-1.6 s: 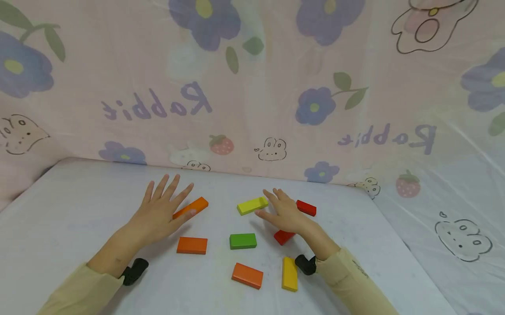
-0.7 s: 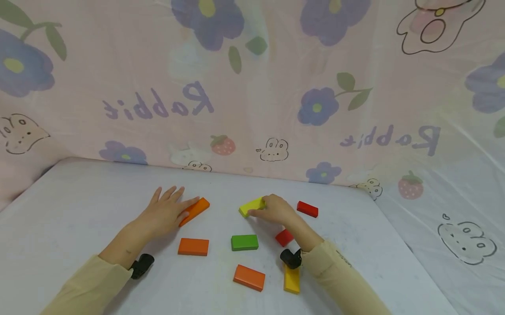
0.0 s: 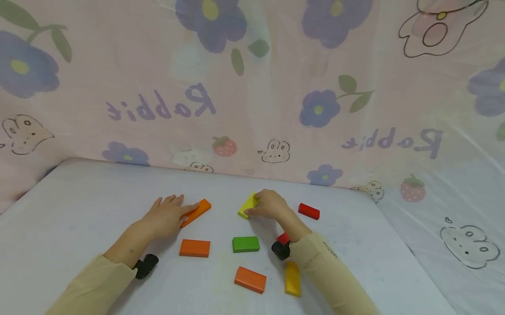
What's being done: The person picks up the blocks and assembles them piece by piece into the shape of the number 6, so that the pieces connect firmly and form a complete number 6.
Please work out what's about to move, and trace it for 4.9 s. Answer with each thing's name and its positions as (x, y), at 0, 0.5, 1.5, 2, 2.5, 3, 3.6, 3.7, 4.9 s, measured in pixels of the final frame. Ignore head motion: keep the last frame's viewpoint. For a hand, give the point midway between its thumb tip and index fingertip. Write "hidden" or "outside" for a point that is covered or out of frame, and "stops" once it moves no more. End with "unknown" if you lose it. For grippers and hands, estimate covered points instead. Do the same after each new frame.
lime-yellow block: (249, 206) (240, 200) (227, 190) stops
orange block: (196, 212) (197, 211) (206, 211) (207, 209) stops
left hand: (193, 214) (194, 215) (204, 215) (207, 211) (208, 211) unknown
right hand: (252, 206) (244, 200) (234, 190) (232, 188) (230, 188) (234, 189) (240, 197) (241, 199) (244, 233)

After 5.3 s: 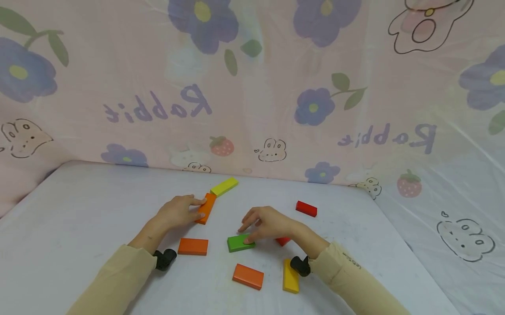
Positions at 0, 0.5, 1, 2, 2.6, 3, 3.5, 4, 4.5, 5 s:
green block: (241, 242) (237, 239) (228, 231) (220, 222) stops
right hand: (244, 239) (239, 237) (231, 229) (223, 220) (226, 216) (235, 213) (256, 213) (271, 217) (282, 225) (286, 232)

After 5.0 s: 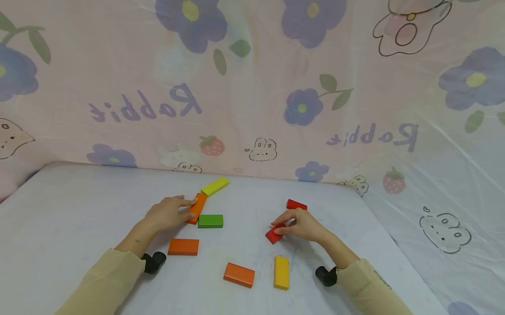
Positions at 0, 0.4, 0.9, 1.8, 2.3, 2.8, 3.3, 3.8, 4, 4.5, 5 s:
red block: (276, 233) (275, 232) (267, 230) (257, 228) (250, 226) (242, 224) (236, 224) stops
golden-yellow block: (282, 272) (282, 272) (282, 272) (282, 272) (275, 272) (270, 275) stops
right hand: (276, 230) (276, 232) (269, 229) (256, 225) (249, 223) (242, 222) (237, 221) (235, 220) (236, 220) (246, 216) (258, 216)

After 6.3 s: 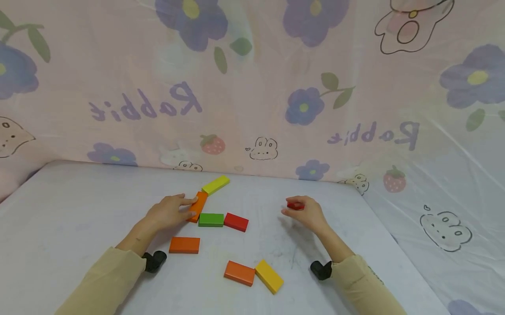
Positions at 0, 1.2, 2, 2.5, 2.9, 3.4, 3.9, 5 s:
red block: (296, 205) (297, 205) (289, 208) (282, 211) (276, 215) (272, 218) (269, 221) (263, 234)
right hand: (288, 207) (299, 206) (294, 211) (287, 214) (281, 218) (275, 221) (272, 223) (266, 230)

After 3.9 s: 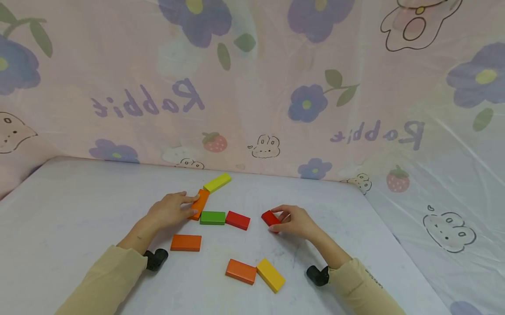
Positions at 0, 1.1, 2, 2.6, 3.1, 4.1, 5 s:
red block: (271, 220) (265, 232) (256, 235) (252, 238) stops
right hand: (273, 222) (267, 229) (260, 233) (256, 235) (256, 233) (252, 254) (261, 271)

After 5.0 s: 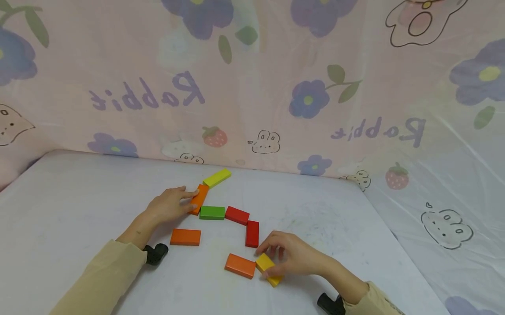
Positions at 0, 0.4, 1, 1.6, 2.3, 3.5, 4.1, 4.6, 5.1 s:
golden-yellow block: (268, 269) (269, 269) (261, 264) (245, 259) (234, 255) stops
orange block: (240, 266) (240, 266) (239, 268) (235, 273) (230, 274) stops
right hand: (261, 267) (267, 269) (261, 267) (249, 264) (238, 258) (239, 254) (235, 256) (231, 268) (232, 273)

